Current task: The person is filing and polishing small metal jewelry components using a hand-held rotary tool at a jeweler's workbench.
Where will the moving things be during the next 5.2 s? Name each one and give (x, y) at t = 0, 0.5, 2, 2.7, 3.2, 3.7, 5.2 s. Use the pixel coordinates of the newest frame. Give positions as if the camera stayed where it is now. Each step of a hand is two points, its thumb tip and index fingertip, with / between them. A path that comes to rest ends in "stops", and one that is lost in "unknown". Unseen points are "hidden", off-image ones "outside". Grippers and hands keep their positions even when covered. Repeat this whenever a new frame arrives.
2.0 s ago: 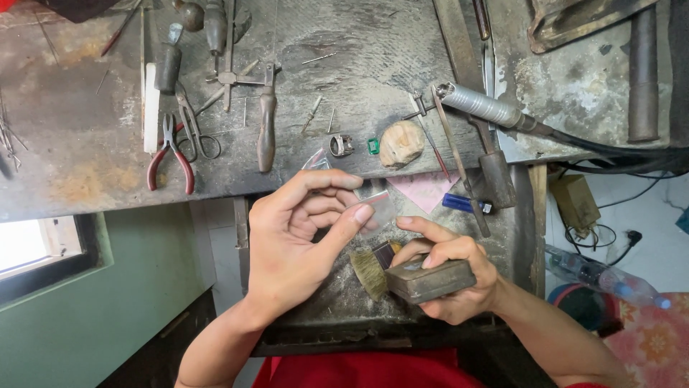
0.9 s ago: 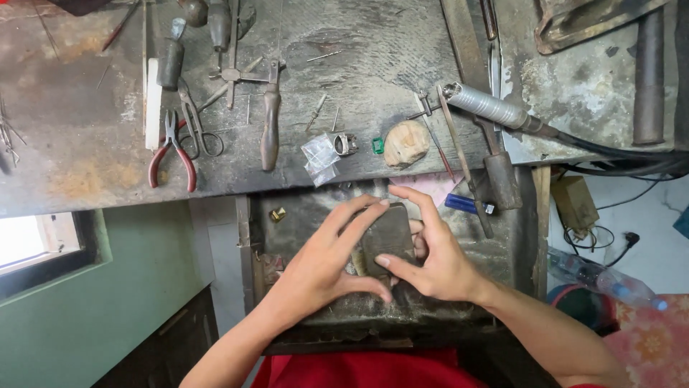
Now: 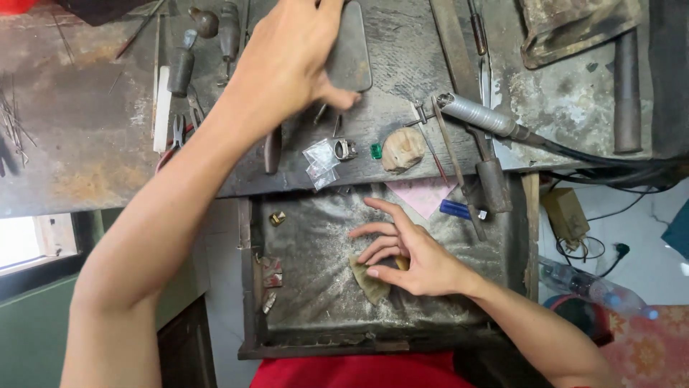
hinged metal tin: (350, 48) (354, 54) (351, 60) (356, 65) (348, 58) (348, 58) (358, 54)
thin metal drill bit: hidden hidden hidden hidden hidden (440, 254) (437, 207)
left hand: (348, 116)/(336, 4) (332, 106)/(355, 12) (310, 23)/(326, 1) (326, 63)/(311, 63) (364, 127)/(370, 126) (383, 172)/(371, 159) (312, 4)/(304, 2)

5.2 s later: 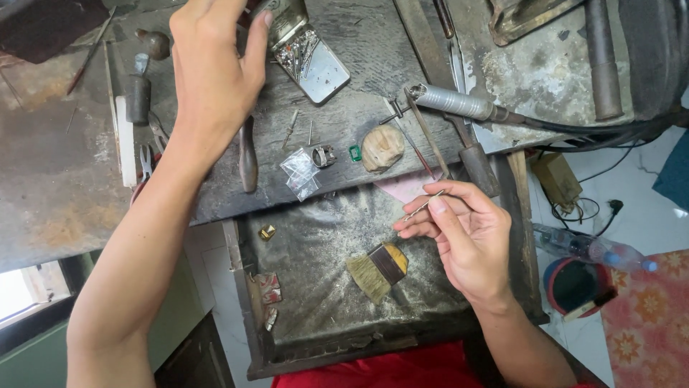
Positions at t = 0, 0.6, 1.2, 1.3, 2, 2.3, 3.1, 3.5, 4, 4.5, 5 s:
hinged metal tin: (312, 65) (319, 67) (303, 78) stops
thin metal drill bit: (423, 206) (419, 209) (424, 213) (428, 210) (414, 191) (396, 199) (392, 205) stops
thin metal drill bit: hidden hidden hidden hidden (382, 189) (377, 197) (386, 207) stops
left hand: (260, 13)/(251, 11) (278, 45)/(284, 12) (299, 72)/(294, 28) (292, 74)/(294, 36) (382, 201)/(386, 194) (378, 204)/(377, 194) (383, 206)/(389, 203) (383, 210)/(389, 205) stops
right hand: (433, 205)/(424, 192) (424, 211)/(419, 196) (429, 215)/(424, 200) (432, 212)/(427, 198) (427, 186)/(431, 175) (405, 206)/(411, 200) (396, 218)/(394, 218) stops

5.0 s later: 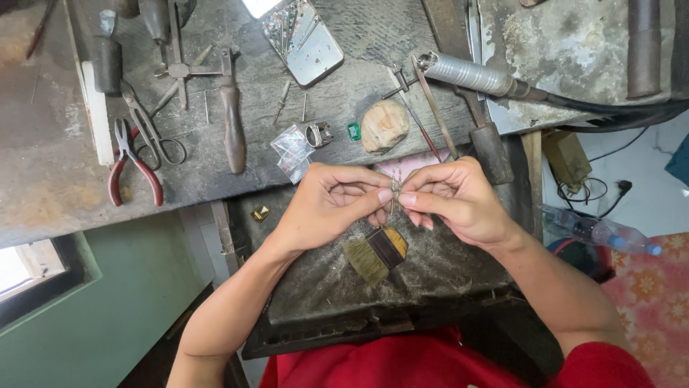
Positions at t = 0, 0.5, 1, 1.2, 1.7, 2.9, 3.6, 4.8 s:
small clear plastic bag: (292, 147) (292, 147) (292, 147) (292, 147) (292, 147) (292, 147) (285, 144) (394, 193)
thin metal drill bit: (393, 194) (380, 174) (376, 178) (393, 188) (408, 178) (423, 170) (392, 174) hidden
left hand: (387, 199)/(398, 187) (382, 186)/(380, 186) (377, 177)/(378, 163) (386, 186)/(390, 181) outside (312, 95)/(306, 73) (293, 143)/(285, 112) (411, 204)/(415, 194)
right hand: (406, 201)/(404, 205) (350, 60)/(349, 71) (393, 187)/(375, 193) (403, 200)/(403, 201) (428, 185)/(432, 187) (414, 181)/(408, 160) (397, 180)/(394, 171) (418, 192)/(417, 184)

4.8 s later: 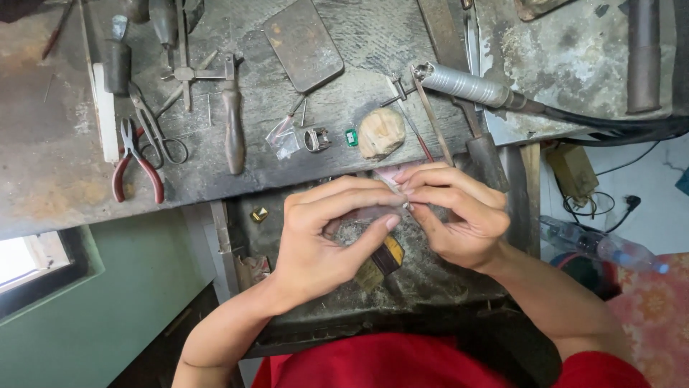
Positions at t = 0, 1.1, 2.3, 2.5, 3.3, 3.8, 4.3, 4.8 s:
small clear plastic bag: (385, 202) (385, 208) (384, 211) (384, 211) (384, 209) (384, 210) (341, 171) (325, 162)
left hand: (399, 213)/(403, 203) (397, 214)/(401, 201) (395, 215)/(398, 200) (395, 215)/(397, 200) (393, 214)/(396, 199) (392, 213)/(397, 199) (351, 172)/(354, 150) (326, 150)/(324, 131)
right hand: (408, 202)/(408, 194) (399, 207)/(400, 199) (397, 207)/(395, 200) (399, 205)/(397, 199) (398, 199)/(398, 197) (398, 201)/(397, 197) (397, 193)/(397, 191) (388, 198)/(403, 171)

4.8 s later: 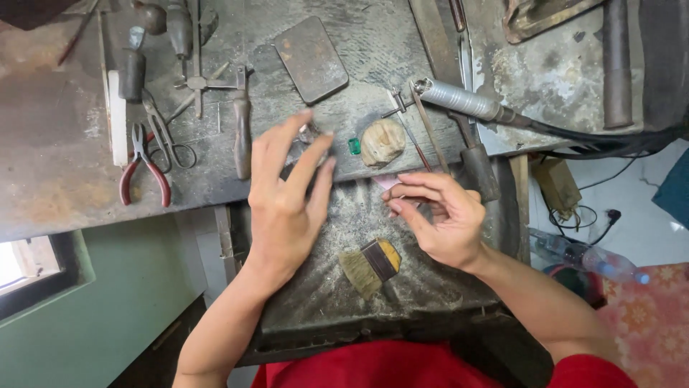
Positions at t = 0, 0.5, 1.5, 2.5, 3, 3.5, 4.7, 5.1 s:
small clear plastic bag: (328, 168) (312, 161) stops
thin metal drill bit: hidden (345, 193) (308, 177) (346, 159) (374, 176) (372, 181) (351, 184) (339, 178)
silver rotary tool handpiece: (460, 100) (460, 100) (430, 93) (407, 168) (412, 170) (408, 174) (390, 179) (396, 160)
T-shaped chuck key: (397, 105) (397, 105) (439, 52) (423, 118) (431, 118) (428, 123) (387, 141) (372, 185)
left hand: (333, 157)/(331, 138) (339, 196)/(341, 189) (306, 182)/(308, 169) (341, 158)/(343, 147) (353, 179)/(367, 173) (346, 173)/(363, 174) (389, 197)/(378, 164) (361, 180)/(356, 168)
right hand: (389, 203)/(403, 178) (383, 182)/(377, 165) (444, 50)/(445, 45) (438, 124)/(439, 115) (446, 123)/(446, 115) (445, 127)/(445, 118) (405, 156)/(410, 136) (407, 188)/(393, 180)

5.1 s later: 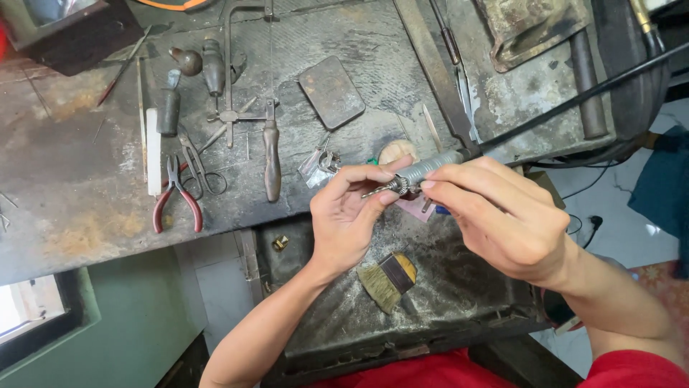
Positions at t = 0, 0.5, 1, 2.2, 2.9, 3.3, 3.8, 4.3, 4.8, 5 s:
silver rotary tool handpiece: (426, 171) (419, 180) (434, 176) (432, 178) (435, 185) (428, 176) (421, 170) (428, 174) (421, 176) (422, 175)
T-shaped chuck key: (420, 191) (410, 194) (412, 184) (405, 189) (445, 136) (447, 144) (450, 158) (416, 196) (411, 191) (409, 193)
left hand: (393, 192)/(388, 182) (395, 194)/(400, 188) (395, 192)/(400, 179) (388, 193)/(384, 196) (406, 200)/(397, 212) (402, 193)/(382, 193) (393, 193)/(384, 177) (393, 190)/(394, 183) (392, 188)/(399, 184) (391, 188)/(400, 180)
right hand: (447, 192)/(433, 186) (443, 204)/(427, 190) (479, 201)/(424, 179) (418, 213)/(416, 204) (459, 147)/(452, 141) (459, 145)/(460, 143) (451, 158)/(452, 146) (431, 203)/(431, 199) (439, 197)/(429, 192) (433, 205)/(426, 196)

